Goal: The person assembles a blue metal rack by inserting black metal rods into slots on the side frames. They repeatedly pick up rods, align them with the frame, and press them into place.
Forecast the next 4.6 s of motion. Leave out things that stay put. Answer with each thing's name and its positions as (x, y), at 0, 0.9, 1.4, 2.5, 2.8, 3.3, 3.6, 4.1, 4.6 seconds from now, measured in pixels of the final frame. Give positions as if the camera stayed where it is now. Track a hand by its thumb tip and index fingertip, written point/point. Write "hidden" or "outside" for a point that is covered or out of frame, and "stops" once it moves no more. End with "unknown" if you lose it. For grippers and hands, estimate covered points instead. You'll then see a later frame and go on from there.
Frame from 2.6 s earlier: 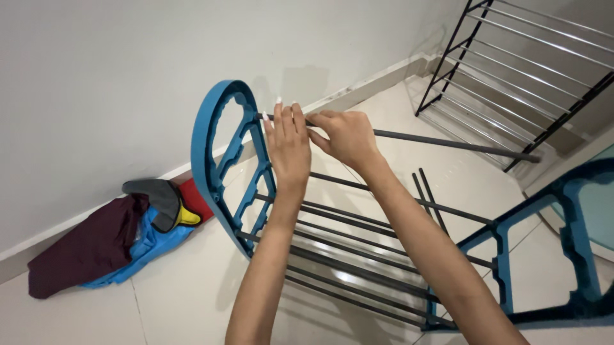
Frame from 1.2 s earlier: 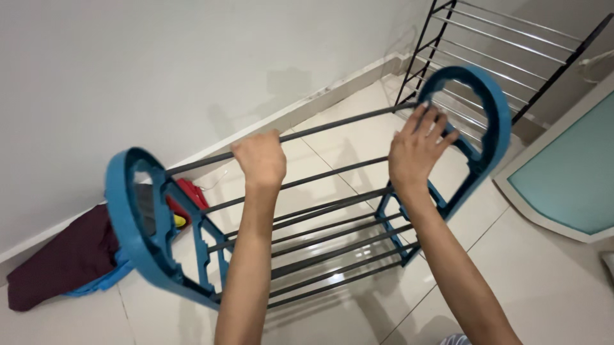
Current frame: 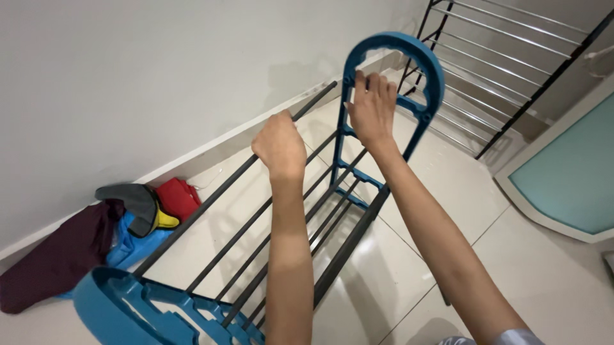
blue-framed shoe rack: (278, 220) (286, 214) (290, 212) (288, 209) (289, 207) (289, 210) (288, 207) (277, 200) (300, 158)
black metal rod: (249, 163) (254, 154) (253, 154) (252, 158) (251, 159) (253, 160) (255, 158) (255, 124) (272, 94)
left hand: (289, 120)/(290, 122) (324, 87)/(327, 82) (325, 83)/(325, 83) (324, 89)/(317, 96) (324, 87)/(318, 95) (327, 90)/(322, 89) (316, 102)/(307, 107) (315, 116)/(307, 94) (302, 162)/(294, 153)
right hand: (347, 105)/(360, 70) (352, 106)/(353, 65) (354, 105)/(356, 66) (344, 90)/(353, 66) (345, 94)/(354, 66) (349, 98)/(353, 67) (352, 94)/(356, 66) (382, 96)/(384, 66) (346, 144)/(355, 115)

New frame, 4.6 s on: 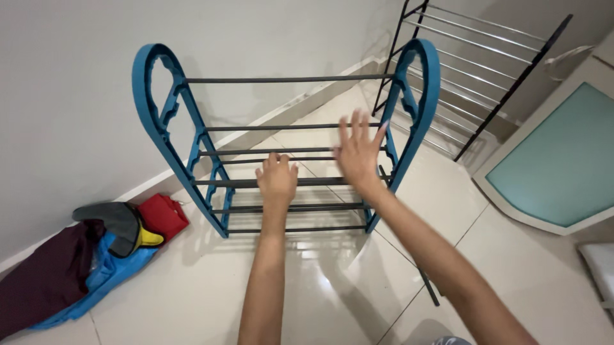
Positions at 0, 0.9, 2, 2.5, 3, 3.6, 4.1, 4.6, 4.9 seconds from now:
blue-framed shoe rack: (293, 163) (281, 176) stops
black metal rod: (411, 229) (411, 229) (411, 229) (411, 229) (411, 229) (411, 229) (412, 225) (429, 220) (455, 205)
left hand: (296, 166)/(287, 158) (287, 179)/(277, 169) (279, 193)/(268, 177) (361, 206)/(357, 184) (429, 226)/(430, 209) (418, 228)/(415, 220) (419, 229)/(414, 219) (434, 219)/(432, 213) (459, 209)/(459, 200)
right hand: (337, 147)/(346, 118) (321, 186)/(324, 164) (316, 190)/(315, 171) (364, 214)/(365, 190) (437, 227)/(443, 206) (431, 241)/(435, 222) (425, 237)/(430, 238) (432, 229)/(436, 228) (447, 220)/(445, 218)

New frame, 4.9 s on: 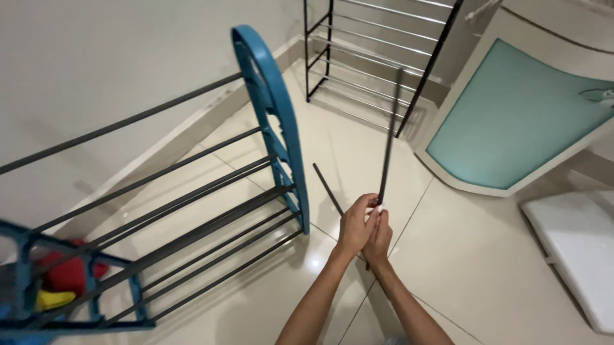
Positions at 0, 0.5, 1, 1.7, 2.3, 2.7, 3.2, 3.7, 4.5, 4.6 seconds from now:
blue-framed shoe rack: (182, 206) (182, 206) (182, 206) (182, 206) (228, 217) (225, 229) (229, 260) (211, 281) stops
black metal rod: (381, 196) (317, 193) (199, 198) (210, 198) (216, 195) (228, 183) (232, 175) (242, 199) (262, 208) (258, 201)
left hand: (376, 206)/(375, 195) (312, 220)/(301, 209) (189, 245)/(174, 234) (149, 214)/(137, 211) (189, 216)/(192, 217) (198, 221)/(200, 230) (214, 234)/(216, 244) (169, 211)/(173, 207) (139, 201)/(136, 178) (125, 205)/(112, 176)
right hand: (373, 215)/(372, 212) (297, 219)/(301, 210) (200, 241)/(200, 229) (195, 214)/(212, 212) (181, 211)/(189, 205) (165, 194)/(172, 191) (163, 191)/(183, 184) (175, 202)/(178, 194) (139, 203)/(139, 192) (137, 197)/(143, 188)

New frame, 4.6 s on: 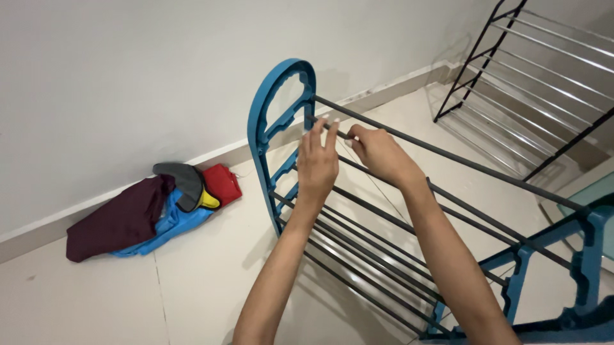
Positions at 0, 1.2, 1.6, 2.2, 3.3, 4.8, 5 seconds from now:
blue-framed shoe rack: (389, 225) (423, 223) (415, 219) stops
black metal rod: (422, 182) (457, 182) (449, 193) stops
left hand: (327, 147)/(332, 123) (342, 124)/(334, 96) (337, 123)/(331, 95) (335, 122)/(331, 93) (315, 115)/(301, 72) (313, 113)/(304, 73) (307, 114)/(303, 73)
right hand: (349, 143)/(350, 139) (382, 126)/(379, 117) (378, 130)/(376, 123) (380, 131)/(377, 123) (373, 134)/(370, 122) (372, 128)/(368, 121) (371, 125)/(367, 119)

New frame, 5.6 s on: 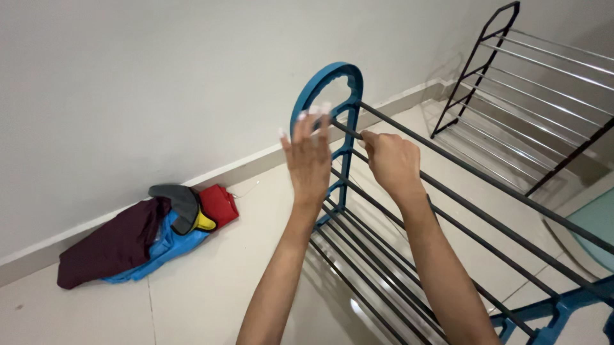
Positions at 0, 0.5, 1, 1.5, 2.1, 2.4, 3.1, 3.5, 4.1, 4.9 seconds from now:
blue-framed shoe rack: (408, 235) (414, 235) (416, 236) (415, 236) (415, 237) (418, 237) (410, 234) (385, 197) (364, 204) (334, 212)
black metal rod: (451, 195) (452, 202) (453, 207) (452, 205) (453, 200) (457, 211) (440, 179) (408, 151) (374, 160) (333, 173)
left hand: (318, 144)/(328, 110) (321, 130)/(318, 122) (322, 133)/(322, 123) (328, 132)/(323, 121) (344, 146)/(324, 120) (348, 150)/(354, 126) (334, 145)/(334, 127) (313, 147)/(308, 142) (329, 166)/(330, 156) (353, 168)/(372, 153)
right hand: (365, 144)/(362, 138) (364, 143)/(366, 142) (366, 142)/(364, 143) (361, 142)/(363, 141) (362, 146)/(364, 137) (359, 150)/(363, 146) (361, 156)/(346, 138) (361, 151)/(355, 141) (396, 162)/(387, 153) (401, 170)/(399, 162)

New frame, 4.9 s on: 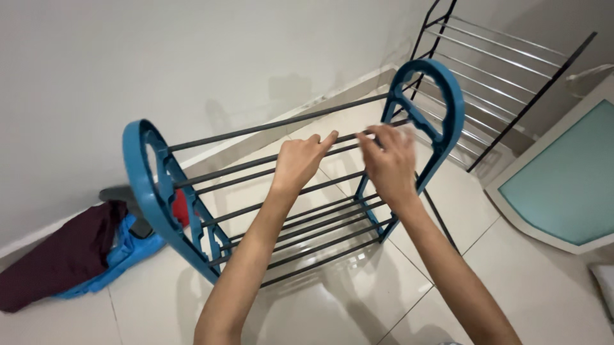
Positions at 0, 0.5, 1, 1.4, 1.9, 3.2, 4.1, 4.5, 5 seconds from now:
blue-framed shoe rack: (302, 192) (287, 199) (278, 202) stops
black metal rod: (297, 153) (285, 157) (278, 168) (280, 166) (282, 167) (278, 170) (277, 168) (278, 166) (272, 160)
left hand: (317, 147)/(334, 131) (309, 147)/(323, 129) (300, 149)/(302, 140) (350, 114)/(355, 103) (355, 117)/(363, 107) (362, 112)/(362, 106) (359, 104)/(368, 93) (359, 103)/(366, 91) (356, 98)/(366, 90)
right hand: (362, 145)/(360, 137) (429, 116)/(472, 102) (396, 99)/(403, 87) (393, 98)/(408, 87) (380, 110)/(390, 98) (374, 108)/(384, 99) (373, 106)/(384, 93) (373, 104)/(384, 92) (377, 102)/(383, 90)

